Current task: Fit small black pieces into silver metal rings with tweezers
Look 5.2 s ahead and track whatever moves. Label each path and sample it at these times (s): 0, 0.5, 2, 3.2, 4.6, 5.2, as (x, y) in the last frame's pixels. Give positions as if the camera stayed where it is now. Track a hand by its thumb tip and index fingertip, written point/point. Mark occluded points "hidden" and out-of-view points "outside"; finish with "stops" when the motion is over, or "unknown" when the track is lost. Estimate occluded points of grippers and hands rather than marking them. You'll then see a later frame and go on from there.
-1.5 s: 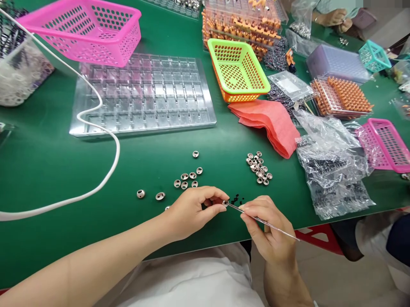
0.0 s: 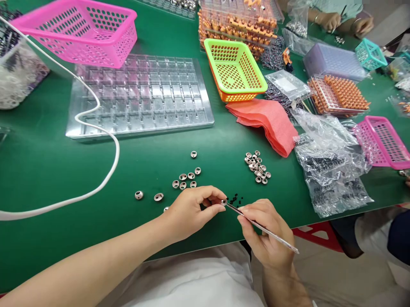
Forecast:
metal tweezers: (263, 229) (261, 226) (255, 236) (251, 228) (263, 230) (264, 233)
right hand: (243, 220)/(243, 215) (242, 217)/(241, 213) (241, 223)/(233, 219) (235, 217)/(232, 216) (243, 221)/(245, 217) (244, 222)/(244, 219)

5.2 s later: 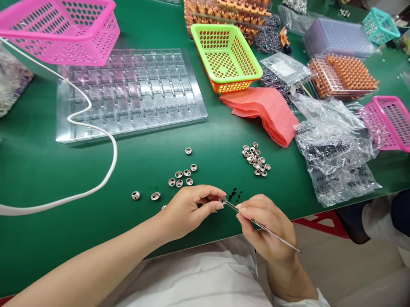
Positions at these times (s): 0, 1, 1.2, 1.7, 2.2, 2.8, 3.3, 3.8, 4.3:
metal tweezers: (263, 227) (263, 226) (266, 227) (262, 228) (259, 229) (261, 230) (287, 240) (248, 240) (245, 248)
silver metal ring: (224, 200) (223, 206) (223, 203) (223, 202) (222, 203) (223, 203) (225, 206) (227, 217) (227, 222)
small black piece: (224, 200) (225, 205) (225, 204) (224, 202) (222, 203) (223, 203) (225, 206) (227, 217) hidden
left hand: (222, 204)/(226, 200) (220, 206)/(229, 203) (220, 205)/(227, 201) (220, 205)/(226, 202) (219, 204)/(225, 202) (220, 204)/(225, 202) (223, 207)/(230, 207) (225, 217)/(232, 218) (225, 222)/(233, 224)
right hand: (243, 217)/(240, 214) (241, 219)/(240, 217) (244, 217)/(243, 216) (242, 218)/(239, 216) (241, 220)/(236, 216) (242, 220)/(238, 217) (266, 218)/(254, 210) (239, 228)/(227, 226) (243, 238)/(227, 231)

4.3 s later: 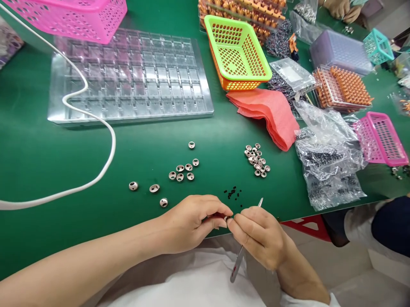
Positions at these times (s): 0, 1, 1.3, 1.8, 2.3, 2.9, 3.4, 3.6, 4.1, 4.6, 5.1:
metal tweezers: (244, 245) (241, 240) (251, 245) (254, 248) (243, 242) (255, 230) (265, 226) (271, 226) (270, 217) (266, 212) (245, 205)
silver metal ring: (227, 219) (226, 217) (228, 216) (229, 216) (227, 219) (189, 167) (188, 169) (188, 170) stops
silver metal ring: hidden hidden hidden hidden hidden hidden hidden (251, 156) (239, 176) (237, 178) (233, 179)
left hand: (224, 219)/(232, 221) (221, 215)/(231, 220) (226, 218)/(231, 220) (227, 219)/(232, 220) (225, 220)/(232, 222) (191, 186)/(193, 185) (243, 166)/(253, 152) (249, 167)/(260, 154) (236, 183)/(241, 174) (238, 179)/(240, 180) (232, 183)/(234, 179)
right hand: (242, 235)/(226, 228) (238, 228)/(223, 225) (237, 224)/(230, 222) (239, 225)/(232, 225) (237, 230)/(227, 229) (248, 215)/(246, 220) (261, 211)/(261, 213) (265, 211)/(265, 213) (263, 207)/(266, 208) (259, 205)/(260, 202) (245, 202)/(243, 205)

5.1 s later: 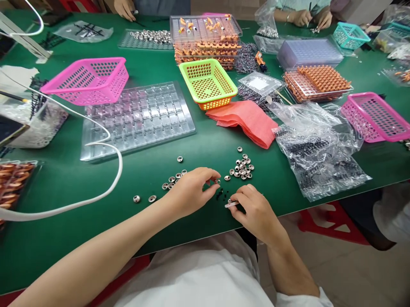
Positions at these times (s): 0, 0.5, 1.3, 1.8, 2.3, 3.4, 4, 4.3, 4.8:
metal tweezers: (233, 204) (235, 194) (252, 210) (256, 206) (251, 195) (251, 198) (250, 201) (250, 203) (249, 211)
silver metal ring: (217, 182) (209, 194) (209, 199) (209, 195) (209, 195) (209, 195) (209, 195) (209, 195) (210, 199)
small black piece: hidden hidden hidden hidden hidden hidden (219, 195) (219, 195) (210, 196)
left hand: (216, 185)/(219, 181) (209, 197)/(213, 194) (213, 203)/(214, 198) (208, 197)/(214, 194) (207, 197)/(213, 196) (208, 196)/(214, 196) (207, 197)/(214, 195) (207, 196)/(214, 195) (208, 199)/(216, 199)
right hand: (233, 201)/(232, 204) (237, 194)/(235, 194) (252, 212)/(238, 206) (247, 206)/(245, 200) (242, 195)/(243, 192) (241, 199)/(241, 194) (240, 202)/(238, 198) (240, 203)/(237, 199) (237, 208)/(237, 204)

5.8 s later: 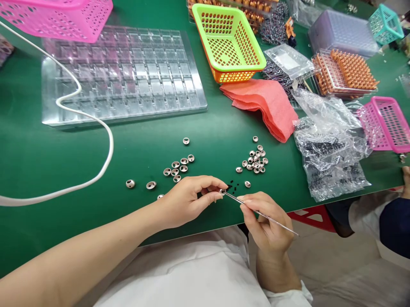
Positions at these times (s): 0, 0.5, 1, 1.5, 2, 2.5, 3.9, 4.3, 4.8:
metal tweezers: (261, 214) (260, 217) (252, 223) (244, 229) (241, 234) (240, 235) (266, 240) (271, 237) (277, 203)
silver metal ring: (222, 192) (222, 191) (224, 196) (226, 206) (226, 209) (226, 210) (229, 207) (228, 210) (213, 183)
left hand: (220, 193)/(226, 192) (222, 193)/(227, 192) (223, 197)/(229, 195) (225, 206)/(233, 207) (223, 209)/(233, 212) (222, 210)/(232, 214) (234, 212)/(233, 207) (232, 215)/(233, 208) (213, 185)/(216, 184)

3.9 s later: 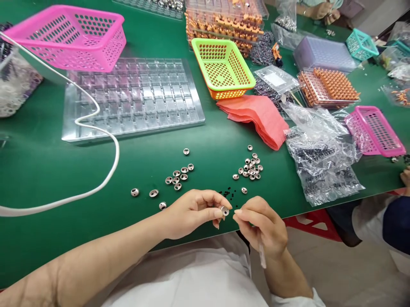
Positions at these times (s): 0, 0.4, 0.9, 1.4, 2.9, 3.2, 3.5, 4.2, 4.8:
metal tweezers: (260, 241) (265, 239) (271, 207) (250, 195) (264, 196) stops
silver metal ring: (225, 211) (224, 213) (211, 189) (183, 157) stops
silver metal ring: (244, 190) (244, 190) (244, 190) hidden (221, 197) (219, 196) (215, 196) (215, 192) (216, 192)
left hand: (230, 215)/(230, 212) (228, 218)/(230, 212) (211, 191)/(214, 190) (186, 171)/(191, 162) (218, 200)/(222, 197) (217, 198)/(221, 197) (214, 198)/(215, 198) (214, 193)/(222, 190) (216, 195)/(219, 192)
right hand: (240, 217)/(236, 216) (245, 213)/(243, 212) (259, 199)/(257, 194) (247, 193)/(243, 192) (255, 194)/(253, 190) (250, 194)/(249, 191) (248, 196)/(249, 190) (247, 193)/(248, 192) (249, 197)/(250, 196)

